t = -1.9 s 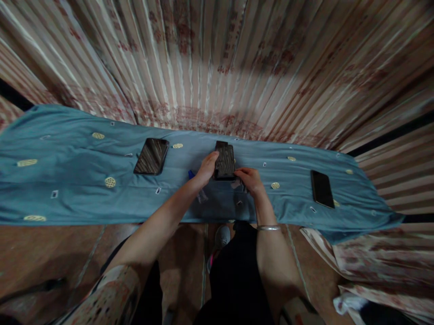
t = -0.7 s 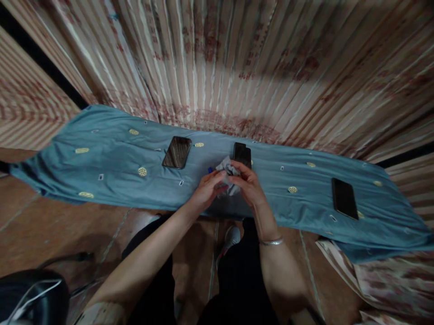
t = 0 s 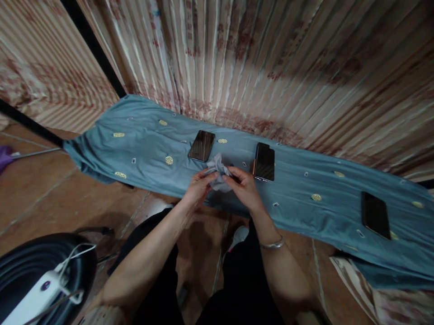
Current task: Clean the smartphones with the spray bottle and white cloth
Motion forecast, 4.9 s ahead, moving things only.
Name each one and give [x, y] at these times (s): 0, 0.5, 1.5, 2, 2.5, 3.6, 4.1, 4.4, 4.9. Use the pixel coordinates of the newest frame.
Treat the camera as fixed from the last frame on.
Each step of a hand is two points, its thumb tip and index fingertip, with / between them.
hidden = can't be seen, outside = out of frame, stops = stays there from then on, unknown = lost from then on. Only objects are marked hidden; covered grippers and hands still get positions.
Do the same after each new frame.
white cloth: [219, 172] [220, 177] [209, 183] [204, 178] [225, 181] [209, 179] [209, 176] stops
left hand: [220, 172]/[218, 170] [217, 171]/[216, 166] [210, 177]/[209, 170] [201, 173]/[199, 169] [209, 179]/[206, 173] [196, 170]/[192, 170] [194, 172]/[186, 157] [195, 174]/[192, 164] [193, 173]/[194, 170]
right hand: [222, 177]/[219, 171] [229, 172]/[226, 172] [217, 177]/[217, 182] [218, 178]/[216, 175] [236, 164]/[232, 167] [225, 176]/[223, 167] [227, 175]/[226, 167] [227, 176]/[226, 165] [231, 172]/[227, 171]

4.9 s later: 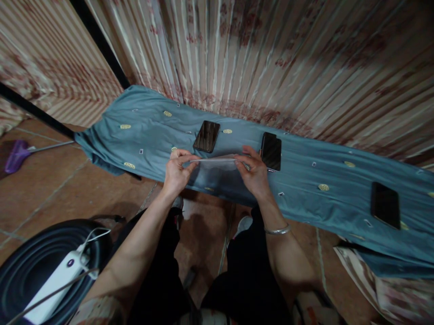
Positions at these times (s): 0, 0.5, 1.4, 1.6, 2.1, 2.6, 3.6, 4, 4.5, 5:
white cloth: [217, 164] [217, 170] [215, 182] [215, 183] [218, 187] [220, 177] [218, 180] [217, 173] [212, 168] [212, 168]
clear spray bottle with blue cap: [239, 161] [239, 161] [239, 161] [239, 161] [239, 161] [239, 161] [239, 161] [244, 164] [235, 170] [230, 177]
left hand: [199, 162]/[200, 160] [204, 162]/[199, 163] [208, 167]/[220, 170] [205, 165]/[223, 170] [207, 164]/[233, 177] [227, 179]/[222, 176] [225, 178]/[220, 178] [218, 166]/[218, 167] [208, 162]/[214, 162] [209, 162]/[214, 164]
right hand: [236, 161]/[232, 160] [236, 159]/[233, 161] [219, 170]/[213, 169] [219, 169]/[213, 169] [216, 173]/[211, 166] [223, 168]/[220, 166] [220, 171]/[222, 172] [237, 162]/[237, 157] [231, 157]/[226, 162] [223, 165]/[220, 153]

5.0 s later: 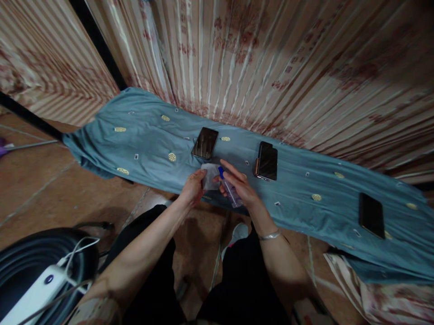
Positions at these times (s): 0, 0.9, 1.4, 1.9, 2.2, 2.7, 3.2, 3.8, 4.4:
white cloth: [210, 176] [211, 177] [216, 178] [222, 176] [230, 173] [232, 170] [230, 169] [239, 166] [239, 158]
clear spray bottle with blue cap: [230, 188] [234, 179] [236, 175] hidden hidden hidden hidden hidden hidden
black smartphone with dark green back: [205, 143] [205, 143] [205, 143] [205, 143] [205, 143] [207, 140] [210, 152] [215, 174] [221, 180]
left hand: [208, 170]/[212, 172] [208, 171]/[213, 169] [208, 171]/[215, 169] [216, 168]/[220, 168] [209, 159]/[203, 148] [213, 156]/[203, 134] unknown
right hand: [222, 174]/[219, 161] [225, 177]/[223, 165] [232, 167]/[230, 161] [228, 166]/[222, 167] [237, 163]/[229, 162] [238, 161]/[230, 160] [235, 161]/[231, 159] [245, 160]/[239, 159] [239, 162]/[232, 155]

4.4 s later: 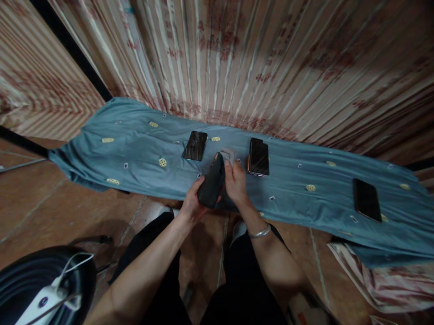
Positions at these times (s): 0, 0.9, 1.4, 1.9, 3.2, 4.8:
white cloth: [228, 157] [233, 168] [235, 173] hidden [213, 168] [204, 171]
black smartphone with dark green back: [212, 181] [216, 174] [217, 181] [216, 184] [206, 193] hidden
left hand: [203, 177]/[211, 177] [222, 192]/[211, 168] [224, 191]/[210, 169] [203, 181]/[214, 179] [200, 182]/[208, 178] unknown

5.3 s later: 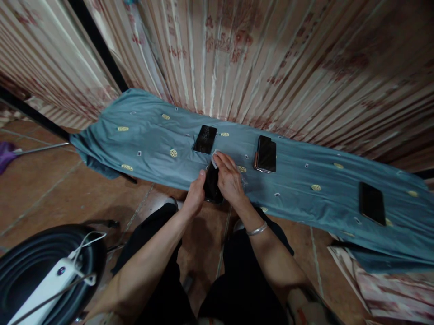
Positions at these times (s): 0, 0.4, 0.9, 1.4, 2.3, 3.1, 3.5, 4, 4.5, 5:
white cloth: [216, 160] [221, 160] [206, 163] [212, 163] [227, 156] [221, 161] [213, 173] [208, 180] [199, 181] [203, 174]
black smartphone with dark green back: [213, 180] [213, 175] [212, 178] [213, 182] [214, 173] [207, 165] [200, 161] [200, 160] [204, 163] [211, 163]
left hand: [205, 169]/[216, 169] [202, 166]/[214, 166] [204, 167]/[212, 170] [207, 168]/[218, 172] [199, 164]/[213, 167] [193, 160]/[207, 160] [184, 157]/[199, 154] [182, 156]/[199, 157] [184, 154]/[207, 158] [193, 161]/[211, 167]
right hand: [221, 169]/[211, 155] [226, 169]/[217, 155] [209, 173]/[200, 168] [217, 169]/[207, 162] [233, 164]/[223, 151] [226, 168]/[217, 157] [218, 180]/[207, 170] [214, 186]/[204, 180] [203, 187]/[194, 181] [207, 180]/[196, 174]

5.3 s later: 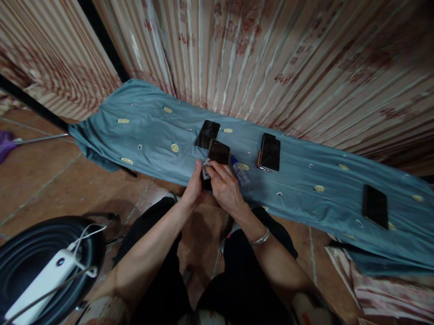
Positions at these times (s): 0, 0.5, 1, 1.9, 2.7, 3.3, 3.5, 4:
white cloth: [207, 169] [209, 167] [211, 165] [228, 155] [222, 158] [212, 166] stops
black smartphone with dark green back: [216, 161] [217, 162] [219, 164] hidden [212, 167] [207, 162] [210, 163] [212, 166]
right hand: [212, 175]/[201, 167] [214, 174]/[205, 167] [216, 173]/[208, 163] [235, 164]/[226, 152] [228, 166]/[220, 155] [219, 173]/[208, 163] stops

